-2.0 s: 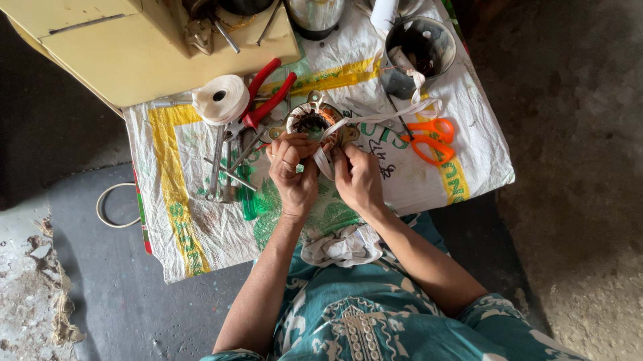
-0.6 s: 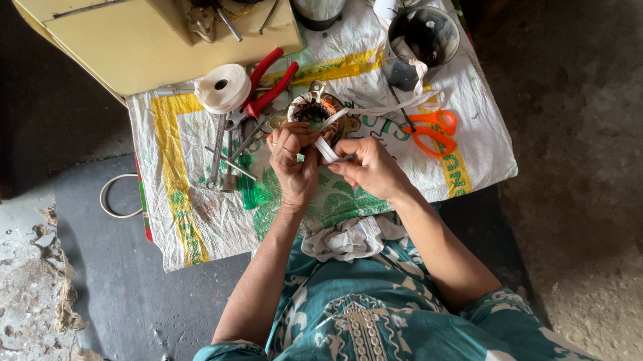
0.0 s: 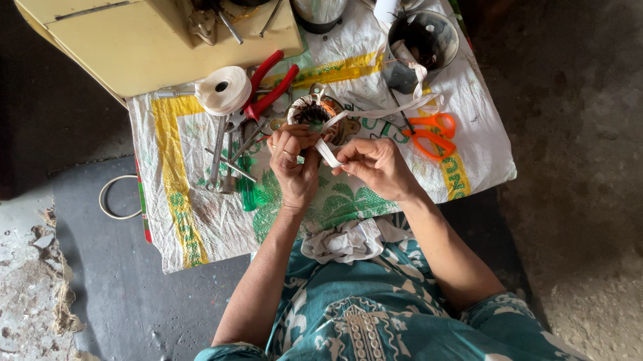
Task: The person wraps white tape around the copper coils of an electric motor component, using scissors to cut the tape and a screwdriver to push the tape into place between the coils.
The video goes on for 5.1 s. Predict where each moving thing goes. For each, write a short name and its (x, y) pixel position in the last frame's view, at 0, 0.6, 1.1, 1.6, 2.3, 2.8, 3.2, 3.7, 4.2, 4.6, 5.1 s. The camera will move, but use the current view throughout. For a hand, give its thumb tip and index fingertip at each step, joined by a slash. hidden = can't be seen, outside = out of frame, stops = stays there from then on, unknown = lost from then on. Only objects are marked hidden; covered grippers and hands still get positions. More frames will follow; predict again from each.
strip of white cloth tape: (342, 115) (337, 116) (339, 115) (340, 114) (325, 156) (318, 104) (318, 104) (316, 105) (319, 103) (318, 105) (325, 104)
right hand: (342, 167)/(338, 164) (335, 177)/(343, 171) (338, 160)/(341, 151) (332, 153)/(334, 153) (314, 114)/(311, 116) (314, 65)/(314, 67) (334, 155)/(338, 155) (332, 152)/(332, 154) (334, 167)/(334, 175) (331, 161)/(334, 158) (341, 152)/(342, 150)

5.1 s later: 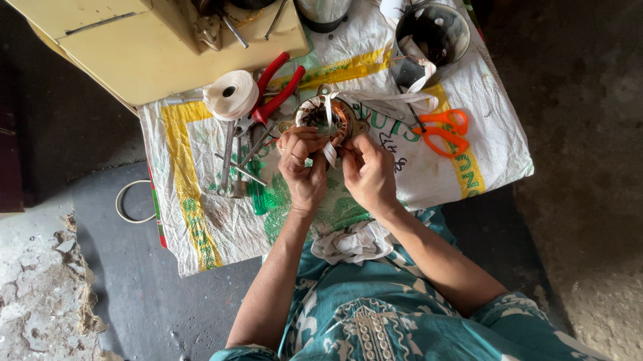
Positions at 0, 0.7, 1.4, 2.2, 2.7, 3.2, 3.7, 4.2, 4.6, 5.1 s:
strip of white cloth tape: (329, 106) (327, 107) (329, 153) (325, 101) (333, 105) (339, 113) stops
right hand: (346, 153)/(347, 151) (339, 149)/(341, 147) (334, 124)/(329, 129) (339, 123)/(339, 109) (332, 164)/(339, 159) (349, 173)/(354, 159) (353, 138)/(363, 148) (351, 163)/(357, 151) (343, 170)/(345, 161) (355, 133)/(359, 131)

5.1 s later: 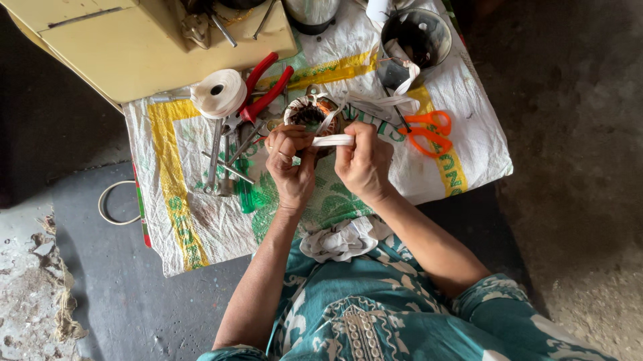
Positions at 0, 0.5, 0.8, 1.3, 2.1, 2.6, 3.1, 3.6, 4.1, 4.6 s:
right hand: (347, 133)/(351, 131) (327, 177)/(335, 171) (339, 170)/(336, 180) (325, 175)/(334, 176) (328, 157)/(327, 155) (332, 149)/(329, 149) (349, 161)/(342, 155) (328, 189)/(332, 173) (334, 184)/(331, 165) (332, 180)/(318, 169)

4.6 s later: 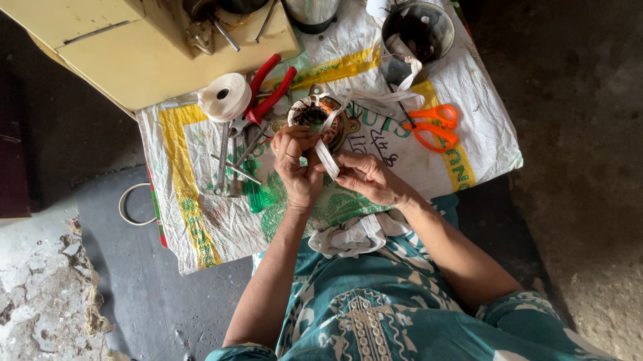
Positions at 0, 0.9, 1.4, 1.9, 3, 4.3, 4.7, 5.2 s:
strip of white cloth tape: (333, 116) (334, 121) (331, 123) (333, 122) (334, 117) (325, 159) (323, 151) (314, 106)
right hand: (338, 181)/(324, 170) (345, 181)/(353, 180) (345, 180)/(343, 174) (336, 163)/(337, 153) (337, 151)/(335, 153) (326, 129)/(311, 127) (302, 109)/(304, 112) (342, 76)/(337, 72)

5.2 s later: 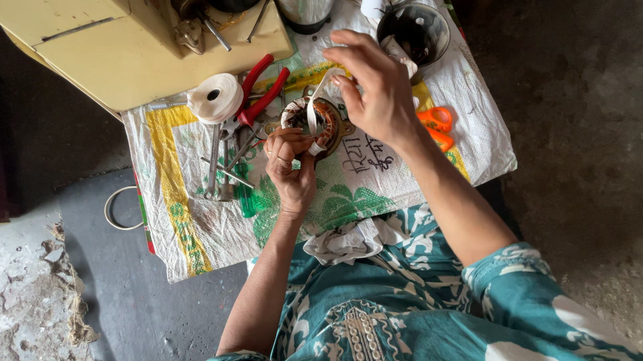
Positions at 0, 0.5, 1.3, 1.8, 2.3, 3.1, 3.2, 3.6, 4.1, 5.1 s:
strip of white cloth tape: (312, 105) (313, 102) (301, 111) (306, 104) (307, 105) (302, 107) (302, 107) (300, 108) (300, 108) (298, 112)
left hand: (316, 144)/(311, 146) (319, 144)/(316, 143) (317, 147)/(316, 143) (315, 149)/(317, 140) (317, 149)/(319, 139) (319, 146)/(316, 140) (320, 146)/(317, 140) (315, 151)/(319, 140) stops
right hand: (341, 75)/(336, 71) (331, 155)/(330, 150) (312, 113)/(307, 111) (322, 104)/(323, 97) (326, 151)/(337, 147) (331, 146)/(339, 144) (333, 146)/(342, 144) (338, 149)/(344, 145) (312, 124)/(329, 122) (299, 117)/(304, 113)

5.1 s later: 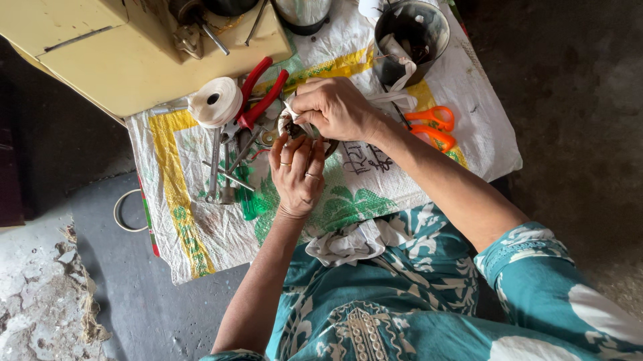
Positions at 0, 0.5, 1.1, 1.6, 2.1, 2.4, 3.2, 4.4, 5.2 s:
strip of white cloth tape: (297, 114) (302, 109) (304, 118) (304, 115) (310, 104) (306, 104) (322, 96) (307, 106) (312, 101)
left hand: (316, 153)/(321, 139) (316, 155)/(321, 139) (320, 158)/(322, 144) (318, 161)/(322, 141) (312, 163)/(320, 137) (323, 164)/(308, 130) (316, 147)/(312, 125) (311, 113)/(312, 118) (307, 44)/(308, 45)
right hand: (298, 119)/(303, 115) (298, 114)/(309, 112) (311, 138)/(313, 125) (304, 129)/(316, 121) (307, 118)/(317, 116) (303, 116)/(311, 115) (315, 114)/(322, 114) (311, 134)/(321, 116) (311, 136)/(320, 134)

